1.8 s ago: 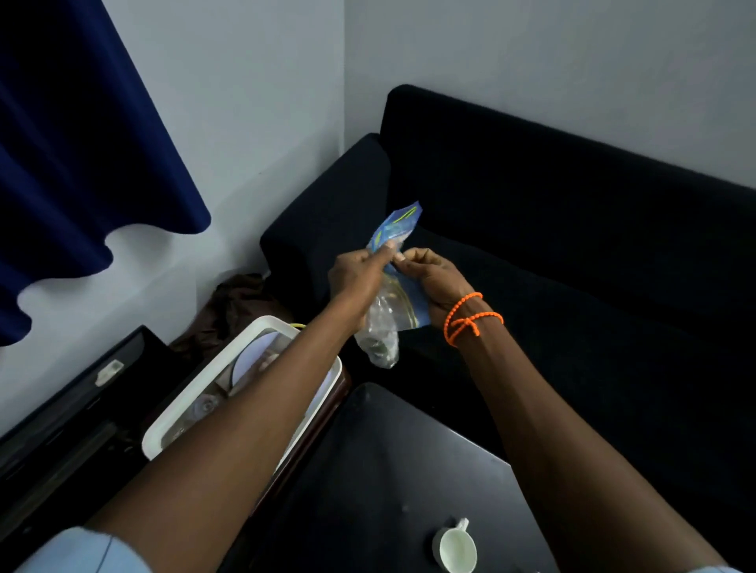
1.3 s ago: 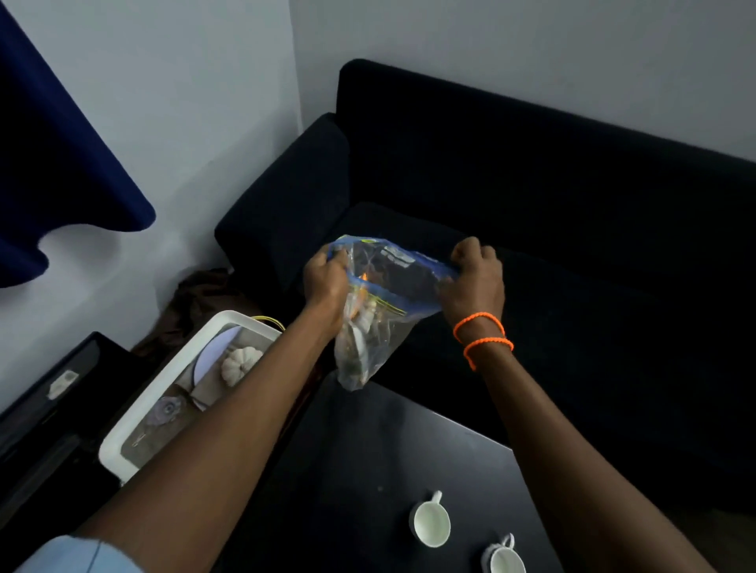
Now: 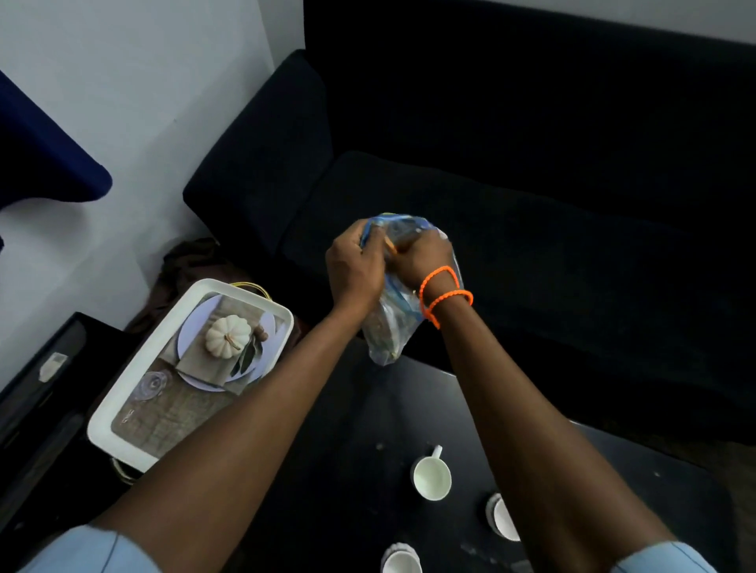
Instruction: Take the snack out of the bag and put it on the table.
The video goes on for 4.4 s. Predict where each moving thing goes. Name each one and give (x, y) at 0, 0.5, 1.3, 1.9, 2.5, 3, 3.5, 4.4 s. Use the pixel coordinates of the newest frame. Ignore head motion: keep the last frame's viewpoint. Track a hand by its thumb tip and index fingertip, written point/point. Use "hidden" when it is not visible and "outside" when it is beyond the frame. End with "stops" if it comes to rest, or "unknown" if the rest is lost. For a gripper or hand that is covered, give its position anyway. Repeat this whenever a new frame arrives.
clear zip bag with blue rim: (399, 295) (361, 291) (450, 332) (461, 316) (428, 303) (468, 330) (460, 346) (527, 348)
orange snack packet with white back: (391, 247) (452, 389) (436, 423) stops
brown snack packet with pale back: hidden hidden hidden hidden (503, 420) (494, 438) stops
left hand: (376, 226)/(389, 231) (350, 230)/(341, 260) (443, 284)/(447, 289) (445, 264)/(449, 288) (415, 247)/(403, 284) (471, 278)/(473, 291) (466, 282)/(465, 297) (520, 294)/(513, 320)
right hand: (386, 244)/(390, 253) (460, 392)/(464, 390) (429, 309)/(427, 315) (445, 292)/(442, 288) (524, 431)/(532, 425) (453, 324)/(454, 320) (462, 318)/(460, 327) (583, 490)/(598, 491)

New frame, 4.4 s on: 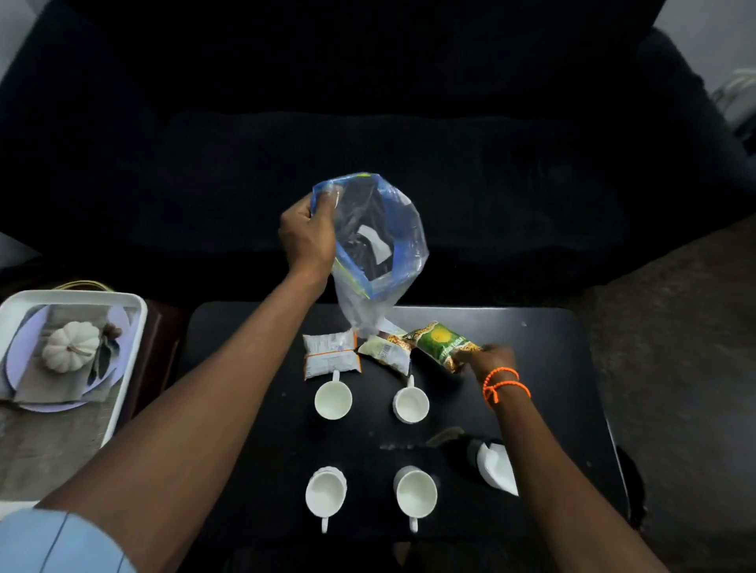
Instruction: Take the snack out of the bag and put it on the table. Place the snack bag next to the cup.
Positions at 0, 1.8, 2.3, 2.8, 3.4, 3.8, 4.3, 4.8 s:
clear zip bag with blue rim: (373, 248) (621, 292) (703, 431) outside (698, 533) hidden hidden hidden
green snack packet: (443, 345) (459, 350) stops
right hand: (455, 355)/(472, 352) (661, 283)/(630, 284) unknown

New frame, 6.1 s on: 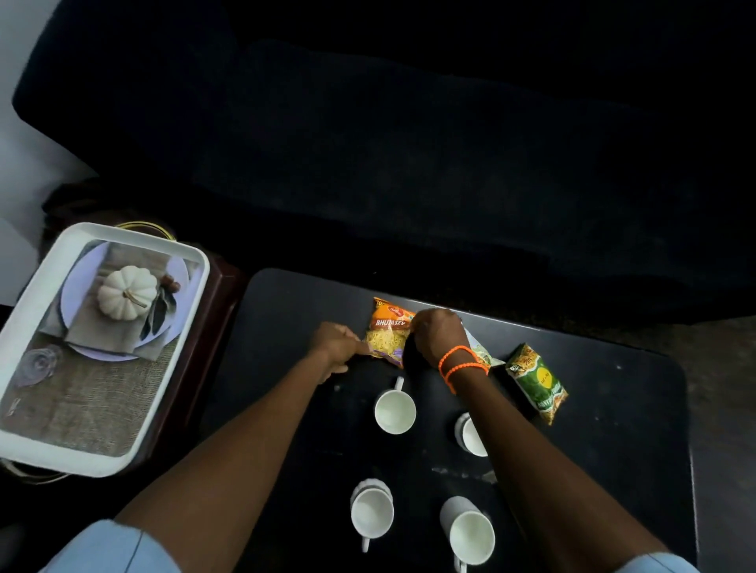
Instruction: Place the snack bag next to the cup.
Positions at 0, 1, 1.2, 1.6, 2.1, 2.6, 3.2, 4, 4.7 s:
orange snack packet with white back: (390, 331) (392, 339) (375, 335) stops
brown snack packet with pale back: (480, 352) (464, 356) (459, 357) (465, 335) (452, 335) (455, 355) stops
green snack packet: (536, 382) (536, 382) (536, 382) (536, 382) (536, 382) (536, 382) (547, 382) (537, 366) (518, 370)
left hand: (370, 349)/(358, 347) (409, 330)/(400, 303) (444, 332)/(435, 316) (440, 290)/(425, 309) (453, 336)/(445, 339) (439, 350)/(448, 315) (447, 360)/(452, 321) (475, 361)/(482, 321) (475, 377)/(486, 332)
right hand: (423, 332)/(413, 329) (461, 339)/(473, 317) (466, 378)/(474, 335) (474, 351)/(477, 318) (487, 345)/(481, 333) (461, 355)/(459, 324) (479, 355)/(481, 325) (529, 369)/(559, 357) (520, 373)/(542, 352)

